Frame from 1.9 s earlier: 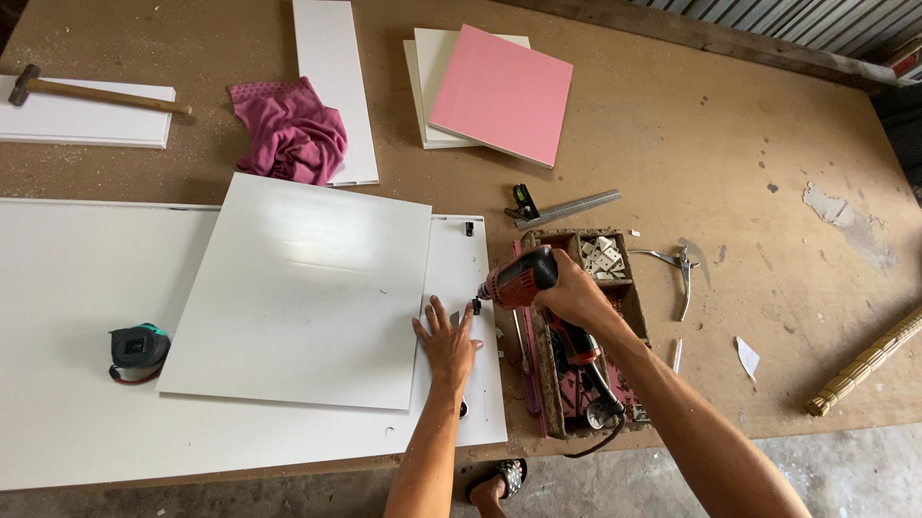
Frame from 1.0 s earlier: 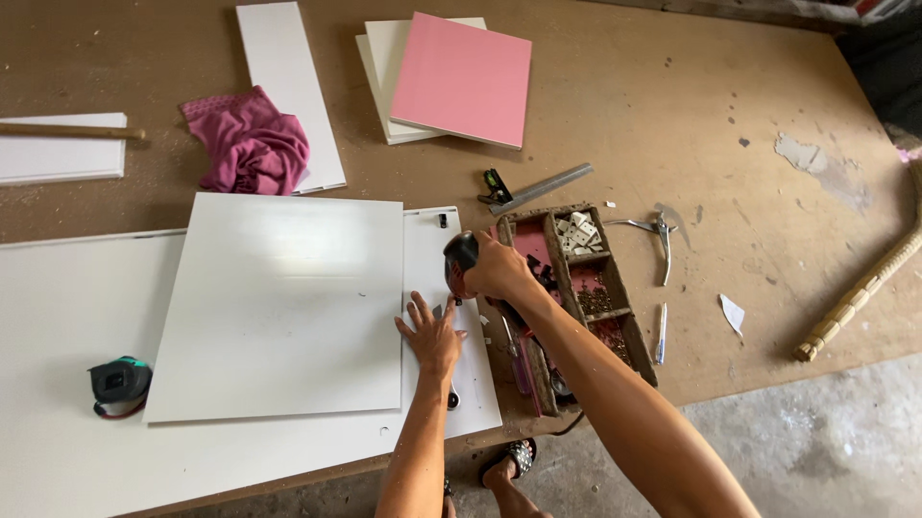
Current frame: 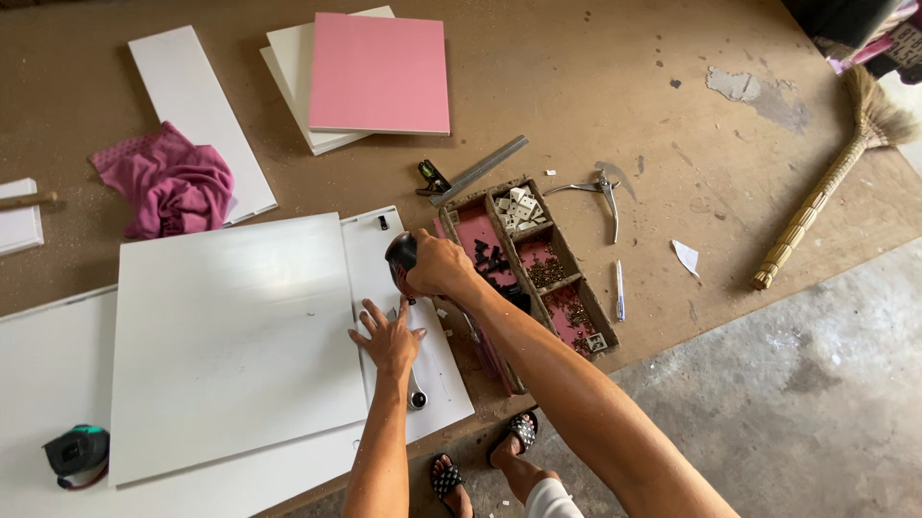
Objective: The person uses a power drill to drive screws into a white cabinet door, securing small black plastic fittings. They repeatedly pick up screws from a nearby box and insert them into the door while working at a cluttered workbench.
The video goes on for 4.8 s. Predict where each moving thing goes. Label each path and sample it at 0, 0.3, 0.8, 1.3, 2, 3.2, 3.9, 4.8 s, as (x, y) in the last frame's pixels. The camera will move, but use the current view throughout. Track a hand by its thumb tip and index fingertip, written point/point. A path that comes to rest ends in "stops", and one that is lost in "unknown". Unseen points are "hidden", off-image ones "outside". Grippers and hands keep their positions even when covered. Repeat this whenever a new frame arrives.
red and black power drill: (403, 258) (401, 261) (396, 262) (397, 260) (402, 251) (790, 386) (712, 367) (724, 389)
left hand: (425, 334)/(405, 304) (423, 333)/(404, 304) (423, 334)/(405, 306) (423, 334)/(405, 307) (423, 332)/(403, 302) (563, 345)/(567, 351) (600, 312)/(608, 321) (623, 327)/(619, 329)
right hand: (424, 290)/(417, 245) (422, 287)/(417, 252) (416, 291)/(414, 256) (416, 289)/(413, 251) (432, 266)/(398, 236) (814, 444)/(776, 401) (751, 415)/(721, 367) (744, 444)/(747, 382)

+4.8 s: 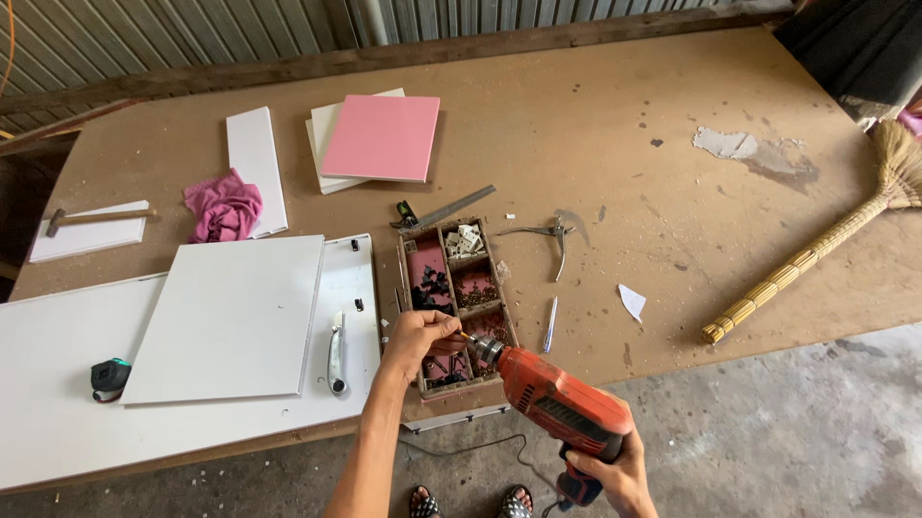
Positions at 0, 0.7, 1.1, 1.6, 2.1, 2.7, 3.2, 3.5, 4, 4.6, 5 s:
red and black power drill: (565, 406) (575, 421) (539, 399) (517, 365) (414, 314) (368, 281) (368, 282) (385, 279) (365, 272) stops
silver utility knife: (336, 358) (336, 358) (336, 358) (336, 358) (336, 358) (336, 358) (298, 337) (237, 336) (238, 349) stops
small brass screw: (462, 335) (510, 317) (499, 301) (454, 308) hidden hidden hidden hidden hidden hidden hidden
left hand: (461, 329)/(463, 333) (430, 325)/(435, 318) (447, 332)/(440, 326) (366, 305)/(381, 299) (279, 336)/(282, 327) (360, 330)/(340, 309) (317, 362)/(308, 339) (260, 360)/(240, 338) (366, 323)/(369, 301) (362, 322)/(360, 295) (362, 322)/(351, 288)
right hand: (569, 461)/(593, 405) (566, 474)/(572, 442) (534, 447)/(535, 418) (520, 412)/(522, 387) (414, 349)/(429, 315) (366, 313)/(379, 286) (371, 305)/(383, 285) (386, 295)/(397, 289) (353, 301)/(375, 269) (350, 296)/(363, 263) (363, 298)/(374, 264)

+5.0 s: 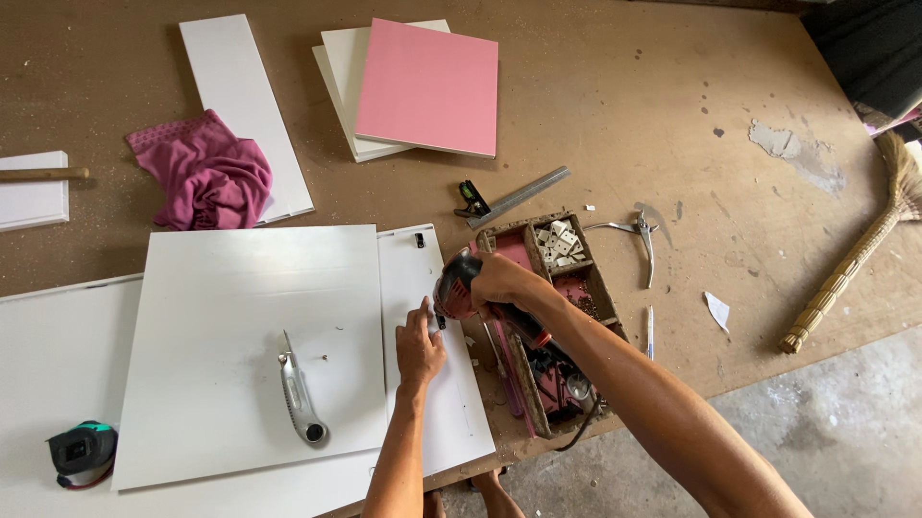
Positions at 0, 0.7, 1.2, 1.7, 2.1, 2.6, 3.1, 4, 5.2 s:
red and black power drill: (461, 286) (459, 285) (467, 285) (492, 301) (486, 307) (485, 306) (461, 312) (557, 354) (440, 375)
small black plastic fitting: (439, 321) (438, 322) (440, 321) (441, 319) (439, 322) (439, 322) (428, 320) (404, 318) outside
small brass screw: hidden hidden hidden hidden hidden hidden hidden (475, 293) (381, 303)
left hand: (442, 339)/(430, 299) (435, 328)/(441, 310) (442, 314)/(443, 316) (416, 331)/(414, 311) (433, 334)/(448, 316) (435, 333)/(450, 318) (432, 330)/(442, 333) (408, 326)/(409, 321) outside
right hand: (483, 326)/(469, 272) (484, 325)/(469, 270) (491, 333)/(477, 274) (503, 350)/(510, 287) (497, 360)/(504, 293) (496, 363)/(499, 294) (483, 351)/(474, 295) (567, 411)/(558, 358) (343, 435)/(353, 397)

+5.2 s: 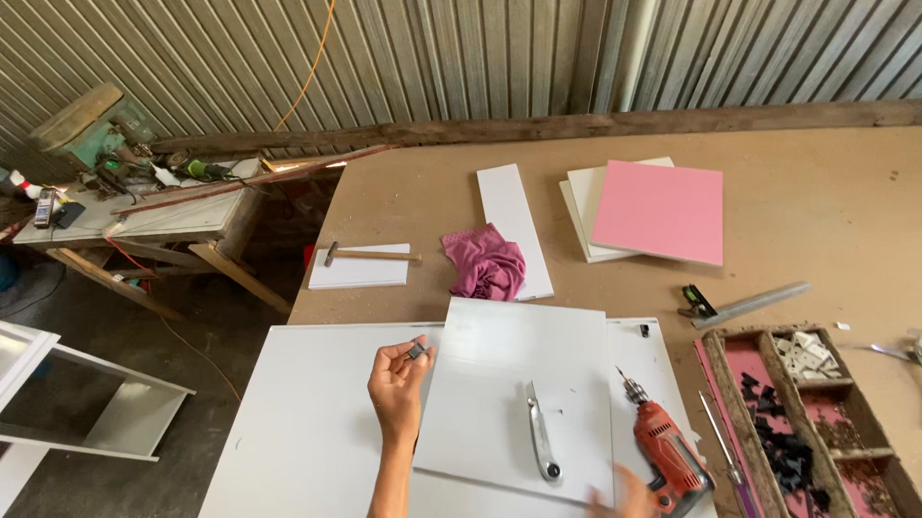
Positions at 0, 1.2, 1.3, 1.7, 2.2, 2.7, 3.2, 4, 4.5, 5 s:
silver utility knife: (540, 437) (708, 489) (714, 485) (715, 465) (702, 446) (702, 436) (729, 437) (751, 496) (719, 465) (707, 443)
small black plastic fitting: (416, 351) (636, 412) (641, 411) (658, 423) (656, 415) (676, 415) (696, 430) (673, 413) (644, 406) (650, 412)
left hand: (426, 363)/(418, 355) (637, 427)/(630, 411) (642, 427)/(636, 411) (659, 435)/(653, 422) (660, 431)/(658, 418) (678, 432)/(672, 421) (696, 443)/(690, 432) (667, 431)/(666, 404) (646, 419)/(639, 410) (653, 429)/(643, 417)
right hand: (571, 483)/(583, 450) (723, 473)/(659, 395) (725, 471)/(661, 395) (720, 480)/(670, 405) (714, 466)/(666, 407) (701, 449)/(672, 413) (731, 451)/(691, 430) (740, 442)/(680, 408) (724, 456)/(661, 400) (716, 459)/(661, 409)

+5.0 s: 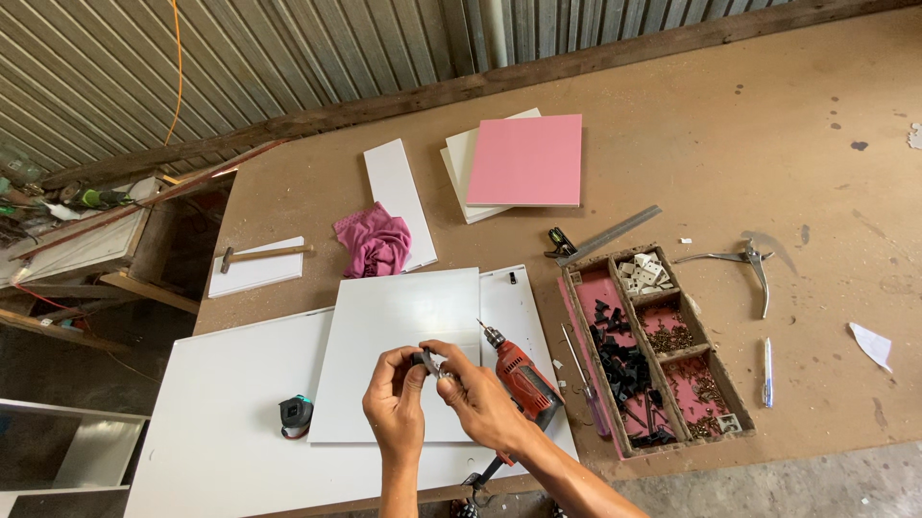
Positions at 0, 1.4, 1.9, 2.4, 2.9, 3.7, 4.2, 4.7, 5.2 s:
red and black power drill: (526, 383) (526, 383) (526, 383) (531, 385) (538, 375) (674, 424) (639, 395) (585, 352) (572, 346)
silver utility knife: (442, 374) (446, 414) (395, 364) (410, 381) stops
small black plastic fitting: (421, 357) (374, 372) (287, 380) (312, 367) (413, 381) (532, 338) (534, 342) stops
small brass screw: (480, 321) (480, 321) (480, 321) (485, 321) (491, 316) (599, 313) (551, 333) (533, 338) hidden
left hand: (422, 371)/(422, 362) (376, 387)/(374, 373) (288, 392)/(292, 375) (306, 377)/(316, 365) (416, 389)/(416, 378) (536, 349)/(539, 341) stops
right hand: (442, 386)/(426, 353) (434, 404)/(438, 367) (397, 385)/(394, 344) (519, 420)/(563, 414) (543, 402)/(543, 409) (678, 508)/(657, 449) (641, 458)/(649, 410) (589, 404)/(598, 342) (569, 392)/(585, 340)

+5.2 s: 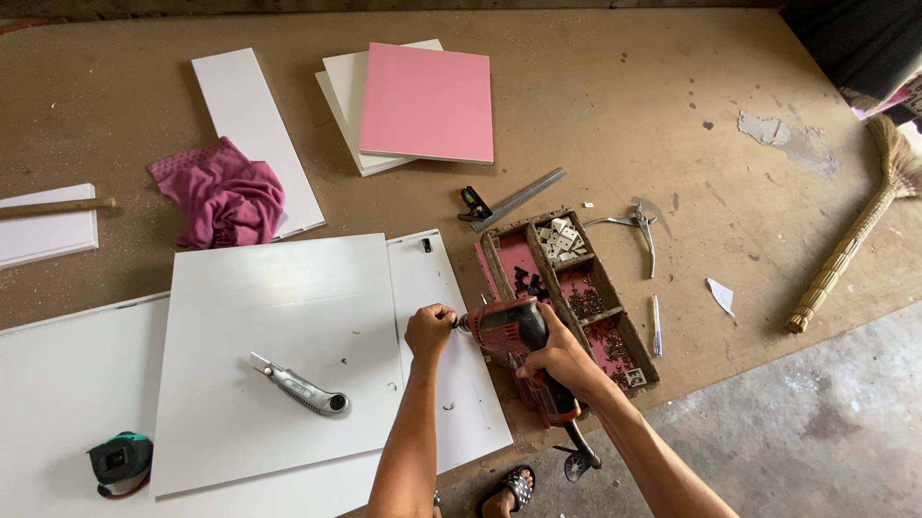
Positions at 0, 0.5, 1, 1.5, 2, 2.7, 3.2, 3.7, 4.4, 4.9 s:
red and black power drill: (509, 329) (492, 317) (478, 305) (472, 307) (471, 308) (472, 309) (469, 318) (481, 309) (564, 386) (549, 415)
small brass screw: (344, 361) (344, 361) (344, 361) (344, 361) (344, 361) (344, 361) (344, 361) (344, 361) (396, 352) (437, 345)
left hand: (455, 321)/(457, 321) (455, 322)/(457, 321) (455, 324)/(456, 321) (453, 328)/(455, 325) (452, 330)/(454, 324) (452, 328)/(454, 322) (456, 320)/(453, 321) (453, 324)/(456, 322) (338, 366)/(342, 371) (421, 341)/(425, 348)
right hand: (516, 385)/(521, 321) (493, 367)/(499, 309) (502, 350)/(493, 289) (500, 346)/(480, 291) (499, 346)/(481, 291) (501, 348)/(480, 291) (502, 358)/(473, 301) (511, 331)/(480, 285) (579, 439)/(578, 396) (562, 476)/(570, 421)

